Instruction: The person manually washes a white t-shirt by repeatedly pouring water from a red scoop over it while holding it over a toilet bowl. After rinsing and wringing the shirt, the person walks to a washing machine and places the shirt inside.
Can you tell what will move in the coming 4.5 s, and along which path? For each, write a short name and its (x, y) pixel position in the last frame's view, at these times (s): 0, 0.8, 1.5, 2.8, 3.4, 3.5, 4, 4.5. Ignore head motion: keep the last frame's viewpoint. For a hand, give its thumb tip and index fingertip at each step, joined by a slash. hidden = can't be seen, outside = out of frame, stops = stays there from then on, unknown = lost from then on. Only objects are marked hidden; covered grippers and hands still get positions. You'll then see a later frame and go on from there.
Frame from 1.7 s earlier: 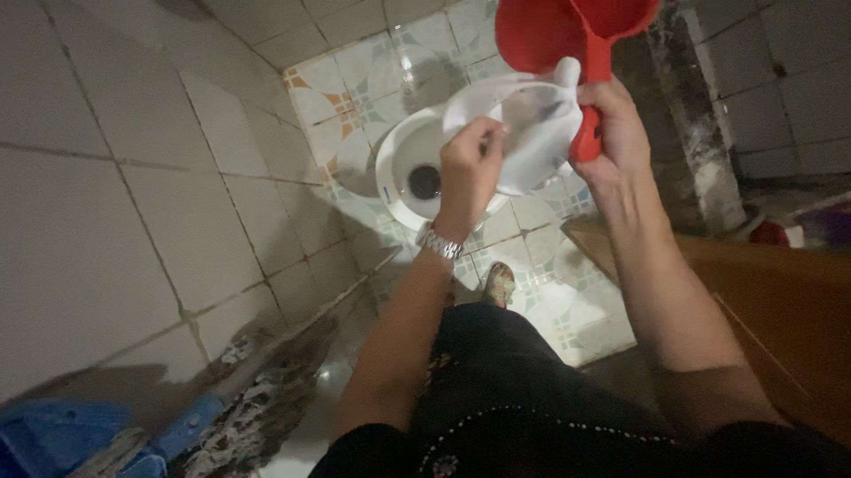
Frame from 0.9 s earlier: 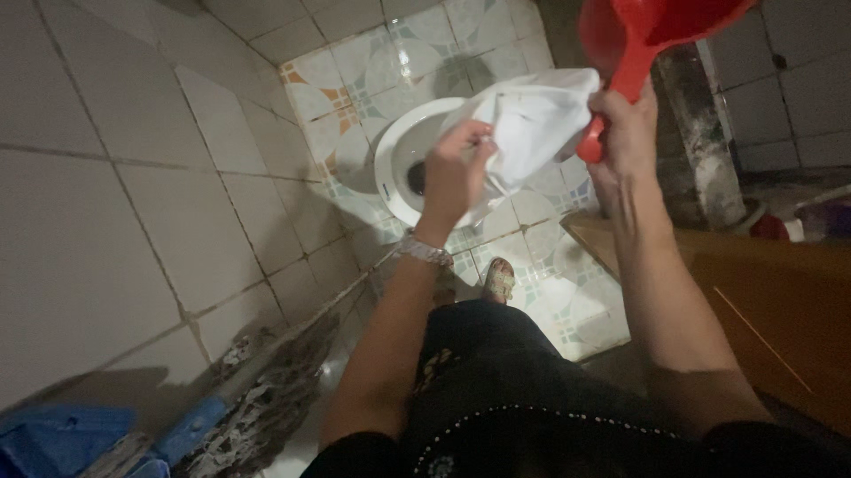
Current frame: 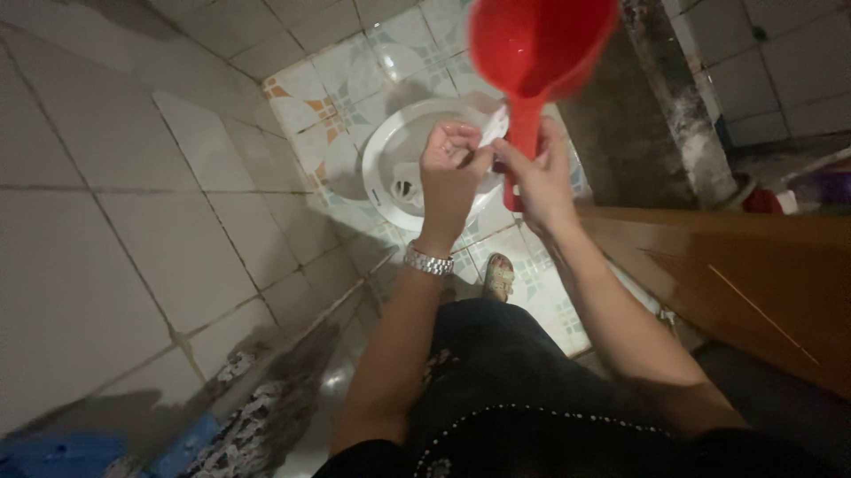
white t-shirt: (493, 133) (495, 162) (500, 172) (530, 128) (527, 115) (505, 119) (490, 128) (508, 151)
red plastic water scoop: (540, 56) (553, 50) (556, 42) (713, 23) (652, 7) (658, 10) (572, 41) (542, 26)
left hand: (486, 148)/(471, 132) (480, 146)/(505, 140) (492, 148)/(517, 161) (442, 143)/(454, 141) (454, 135)/(453, 136) (455, 134)/(453, 135) (488, 134)/(487, 129) (495, 137)/(486, 115)
right hand: (504, 145)/(524, 115) (518, 153)/(533, 113) (517, 146)/(536, 110) (665, 67)/outside (610, 95)/(652, 51) (598, 105)/(630, 75) (496, 144)/(523, 110) (515, 134)/(533, 79)

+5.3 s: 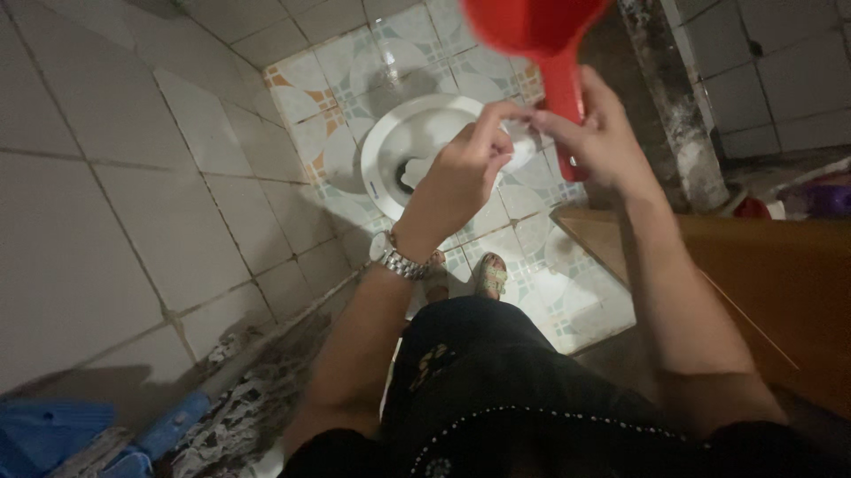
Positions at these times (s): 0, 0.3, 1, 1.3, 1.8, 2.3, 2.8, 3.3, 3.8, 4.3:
white t-shirt: (519, 146) (513, 189) (507, 143) (508, 141) (505, 152) (512, 150) (509, 152) (512, 157) (507, 144) (501, 127)
red plastic water scoop: (541, 24) (491, 49) (564, 38) (571, 41) (572, 48) (598, 55) (593, 42) (551, 39) (566, 26) (568, 13)
left hand: (508, 157)/(516, 116) (488, 176)/(515, 145) (504, 154)/(493, 148) (484, 138)/(498, 137) (504, 161)/(498, 137) (499, 160)/(499, 144) (499, 152)/(484, 137) (503, 154)/(492, 140) (517, 148)/(510, 127) (486, 106)/(493, 104)
right hand: (534, 123)/(557, 80) (515, 151)/(515, 109) (521, 146)/(538, 95) (524, 148)/(544, 96) (521, 152)/(540, 107) (533, 154)/(559, 107) (535, 145)/(562, 109) (532, 143)/(538, 99) (526, 113)/(538, 68) (520, 98)/(548, 43)

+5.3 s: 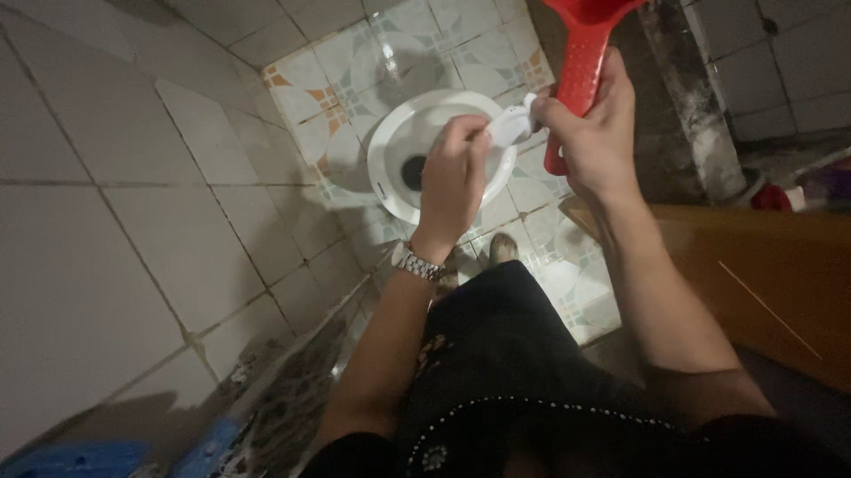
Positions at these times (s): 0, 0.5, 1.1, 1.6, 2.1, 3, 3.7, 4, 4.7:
white t-shirt: (511, 126) (510, 115) (522, 93) (527, 121) (475, 165) (460, 166) (502, 174) (498, 173) (493, 157)
red plastic water scoop: (588, 21) (659, 12) outside outside outside outside (602, 132) (596, 129) (582, 103)
left hand: (490, 142)/(476, 122) (437, 193)/(422, 185) (388, 153)/(379, 148) (456, 176)/(457, 159) (428, 217)/(425, 230) (452, 190)/(455, 167) (510, 149)/(512, 153) (508, 126)/(510, 132) (486, 130)/(504, 108)
right hand: (540, 101)/(568, 58) (604, 44)/outside (668, 21)/outside outside outside outside (621, 223)/(635, 213) (616, 221)/(638, 205) (609, 185)/(634, 164)

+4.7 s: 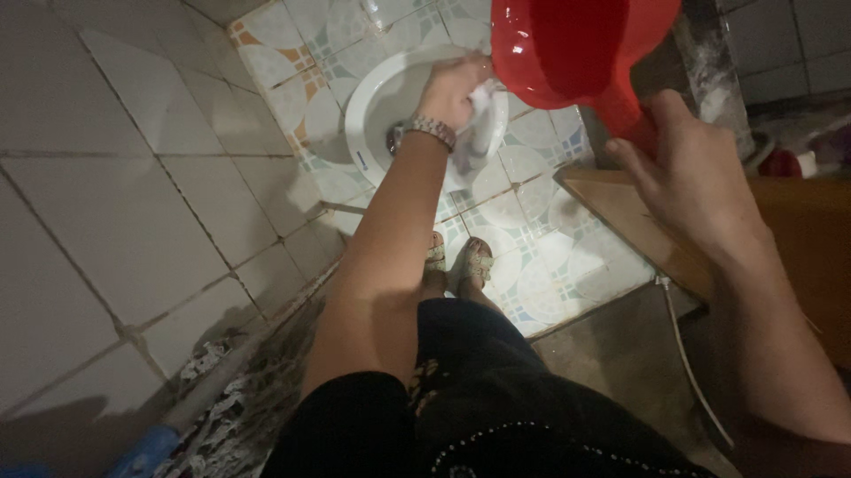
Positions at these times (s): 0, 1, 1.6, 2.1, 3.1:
white t-shirt: (481, 119) (496, 138) (434, 123) (465, 122) (469, 116)
red plastic water scoop: (582, 46) (549, 27) (544, 21) (528, 52) (516, 37)
left hand: (474, 88)/(494, 62) (516, 109)/(507, 104) (443, 132)/(420, 83) (450, 76)/(464, 66) (467, 45)/(471, 77)
right hand: (612, 148)/(642, 122) (513, 85)/(536, 70) (533, 114)/(549, 96) (532, 168)/(554, 157) (570, 97)/(556, 116)

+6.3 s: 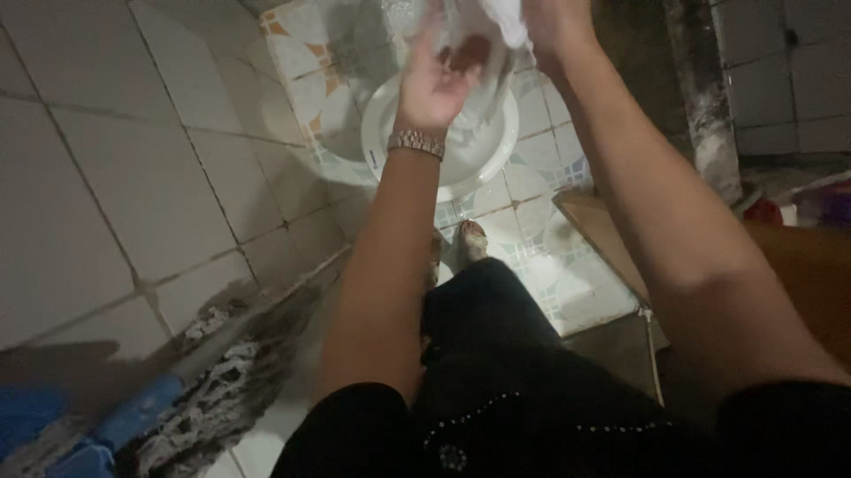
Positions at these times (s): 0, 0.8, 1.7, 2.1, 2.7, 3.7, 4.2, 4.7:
white t-shirt: hidden (560, 18) (532, 21) (520, 18) (525, 58) (509, 122) (502, 117) (507, 109)
red plastic water scoop: hidden outside outside outside outside (665, 38) (656, 26) (661, 5)
left hand: (432, 15)/(445, 20) (514, 53)/(525, 34) (504, 23)/outside (539, 16)/(520, 3) outside (552, 24)/(554, 32) (537, 20)/(550, 28) (548, 20)/(554, 14)

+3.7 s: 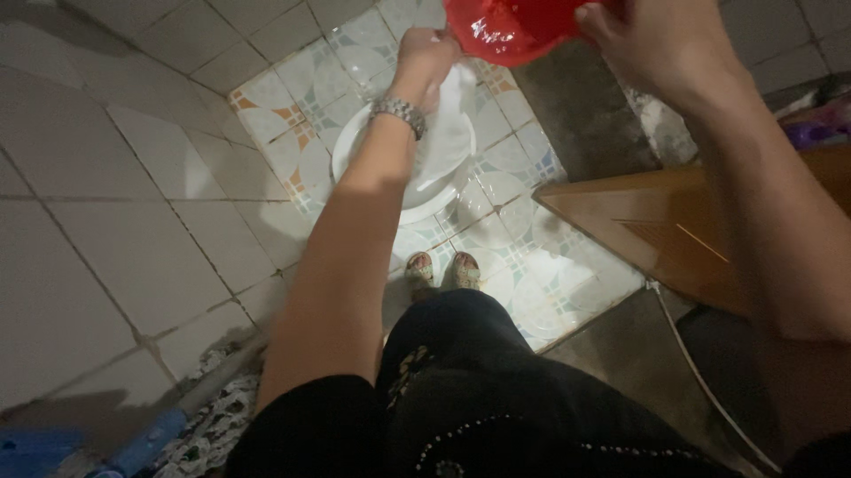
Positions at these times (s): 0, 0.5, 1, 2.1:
white t-shirt: (445, 130) (438, 128) (437, 119) (443, 88)
red plastic water scoop: (519, 27) (506, 19) (505, 3) outside
left hand: (456, 41)/(461, 47) (443, 41)/(457, 45) (448, 38)/(452, 32) (462, 23)/(471, 20)
right hand: (579, 8)/(585, 4) (571, 5)/(585, 2) outside/(590, 1) (512, 30)/outside

